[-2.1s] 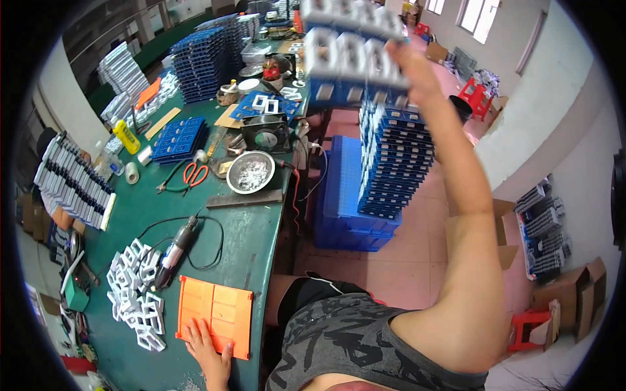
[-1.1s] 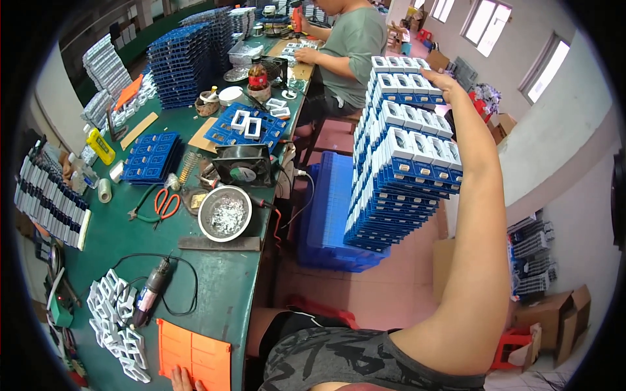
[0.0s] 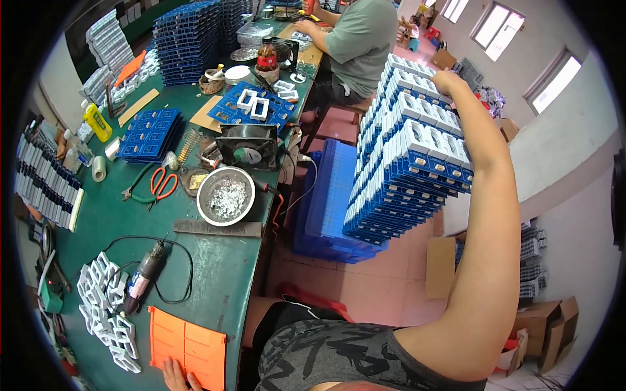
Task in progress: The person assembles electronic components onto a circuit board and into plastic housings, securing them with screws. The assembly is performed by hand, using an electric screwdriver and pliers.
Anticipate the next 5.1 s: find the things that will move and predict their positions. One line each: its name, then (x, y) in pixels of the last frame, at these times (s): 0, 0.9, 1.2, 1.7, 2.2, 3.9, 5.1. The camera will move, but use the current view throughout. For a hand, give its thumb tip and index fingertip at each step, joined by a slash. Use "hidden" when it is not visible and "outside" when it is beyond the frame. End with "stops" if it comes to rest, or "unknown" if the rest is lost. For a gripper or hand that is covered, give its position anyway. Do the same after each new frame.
white plastic housing: hidden hidden hidden hidden hidden (170, 362) (168, 349)
white plastic housing: hidden hidden hidden hidden hidden (176, 340) (179, 320)
left hand: (190, 371)/(174, 358) (192, 375)/(176, 362) (223, 364)/(178, 346) (243, 364)/(197, 346) (111, 291)/(92, 283) (193, 360)/(160, 352) (170, 374)/(155, 369)
right hand: (429, 79)/(437, 82) (402, 38)/(408, 34) (184, 143)/(170, 133) (111, 272)/(105, 253) (111, 263)/(100, 258) (194, 354)/(164, 339) (180, 320)/(170, 325)

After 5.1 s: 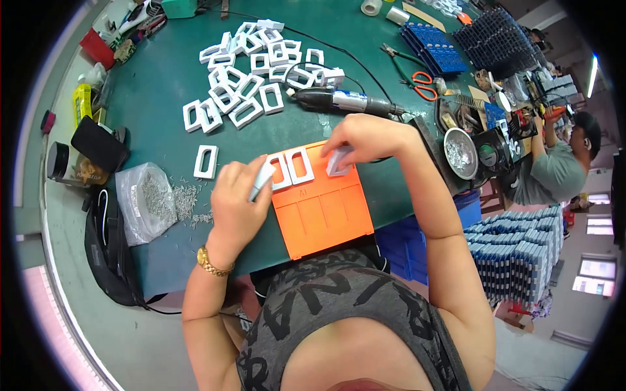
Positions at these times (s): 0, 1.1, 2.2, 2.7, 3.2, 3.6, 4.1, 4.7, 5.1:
white plastic housing: (338, 161) (320, 160) stops
white plastic housing: (261, 181) (294, 234) (283, 221) (283, 221) (282, 223) (285, 215) (308, 218) stops
white plastic housing: (205, 161) (205, 161) (205, 161) (205, 161) (205, 161) (205, 161) (205, 161) (286, 219) (284, 227)
left hand: (267, 181)/(265, 161) (307, 262)/(309, 221) (300, 239)/(286, 206) (302, 238)/(289, 205) (302, 246)/(271, 200) (289, 239)/(276, 203) (240, 194)/(224, 180) (293, 227)/(279, 195) (293, 233)/(277, 201)
right hand: (344, 163)/(324, 154) (328, 175)/(309, 146) (361, 160)/(355, 147) (350, 168)/(344, 162) (330, 207)/(329, 201) (376, 142)/(377, 136) (306, 224)/(311, 194) (319, 216)/(322, 197) (319, 238)/(320, 216)

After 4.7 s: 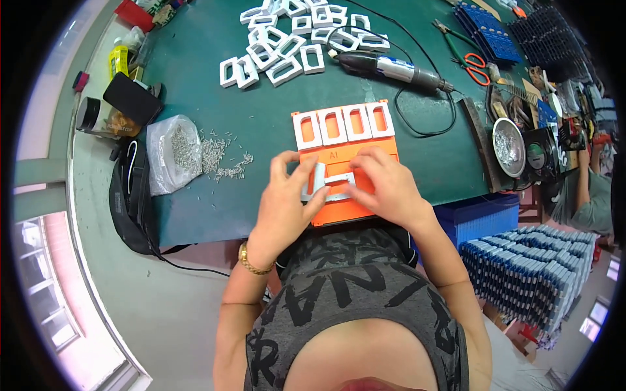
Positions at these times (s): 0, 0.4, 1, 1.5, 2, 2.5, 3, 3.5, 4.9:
white plastic housing: (261, 55) (261, 55) (261, 55) (261, 55) (271, 60) (386, 184) (382, 166) (370, 173) hidden
white plastic housing: (312, 59) (312, 59) (312, 59) (312, 59) (314, 55) (406, 163) (393, 168) (390, 169) hidden
left hand: (323, 192)/(312, 155) (323, 199)/(309, 162) (324, 203)/(318, 164) (326, 190)/(319, 156) (279, 74)/(271, 41) (371, 218)/(389, 160) (368, 186)/(388, 142) (362, 194)/(372, 161) (386, 219)/(405, 172)
right hand: (352, 185)/(358, 166) (348, 208)/(353, 184) (348, 201)/(343, 188) (346, 194)/(341, 182) (316, 73)/(306, 62) (409, 145)/(395, 128) (386, 190)/(385, 143) (384, 192)/(385, 151) (515, 63)/(513, 56)

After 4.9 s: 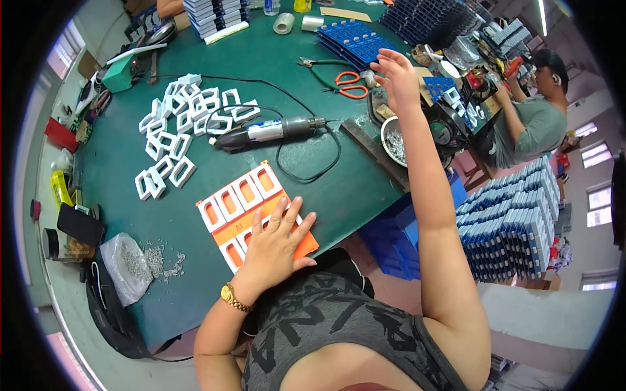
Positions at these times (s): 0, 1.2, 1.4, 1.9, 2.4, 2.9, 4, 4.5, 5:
blue circuit board panel: (354, 42) (365, 10) (356, 89) (261, 222) (271, 219) (278, 211) (251, 227) (254, 224) (258, 220)
white plastic housing: (211, 213) (211, 213) (211, 213) (211, 213) (211, 213) (225, 205) hidden hidden hidden
left hand: (313, 263)/(312, 217) (320, 266)/(315, 219) (306, 260)/(276, 208) (253, 285)/(242, 262) (225, 259)/(215, 241) (230, 215)/(230, 216) (236, 246)/(233, 254) (236, 238)/(235, 249) (244, 256)/(243, 272)
right hand: (382, 60)/(378, 54) outside outside (203, 198)/(208, 192) (217, 175)/(217, 175) (224, 166)/(223, 166) (205, 197)/(206, 193) (216, 197)/(213, 185) (314, 207)/(317, 188)

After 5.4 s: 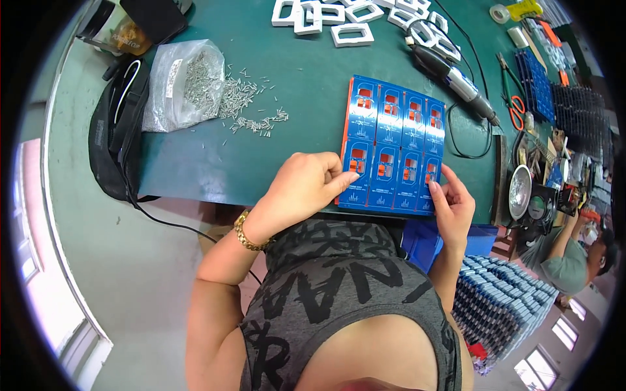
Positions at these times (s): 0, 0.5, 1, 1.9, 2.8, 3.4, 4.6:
blue circuit board panel: (393, 146) (393, 148) (471, 170) (521, 201) (498, 175) (504, 173) (398, 141)
left hand: (352, 178)/(333, 186) (344, 177)/(330, 182) (392, 239)/(383, 220) (344, 230)/(356, 157) (409, 202)/(438, 110) (414, 178)/(442, 132) (355, 152)/(331, 164)
right hand: (429, 185)/(438, 165) (426, 189)/(442, 166) (481, 216)/(491, 200) (508, 224)/(509, 205) (498, 225)/(502, 206) (502, 229)/(510, 212) (433, 175)/(439, 160)

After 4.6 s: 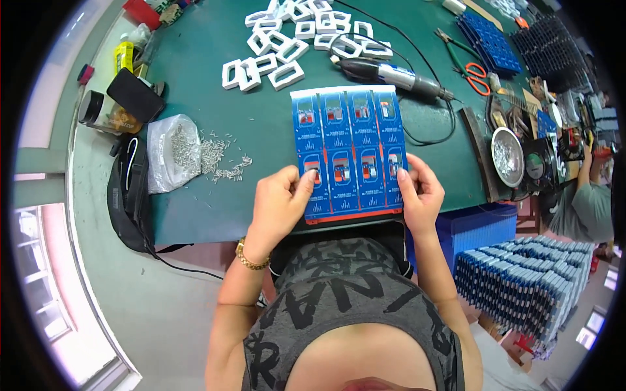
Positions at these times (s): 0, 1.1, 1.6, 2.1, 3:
small metal screw: hidden (253, 119) (260, 118) (253, 110) (300, 118)
left hand: (312, 174)/(297, 189) (322, 186)/(300, 203) (255, 117)/(249, 110) (252, 115)/(248, 111) (294, 121)/(294, 118)
right hand: (400, 173)/(403, 156) (400, 184)/(404, 166) (327, 195)/(325, 135) unknown

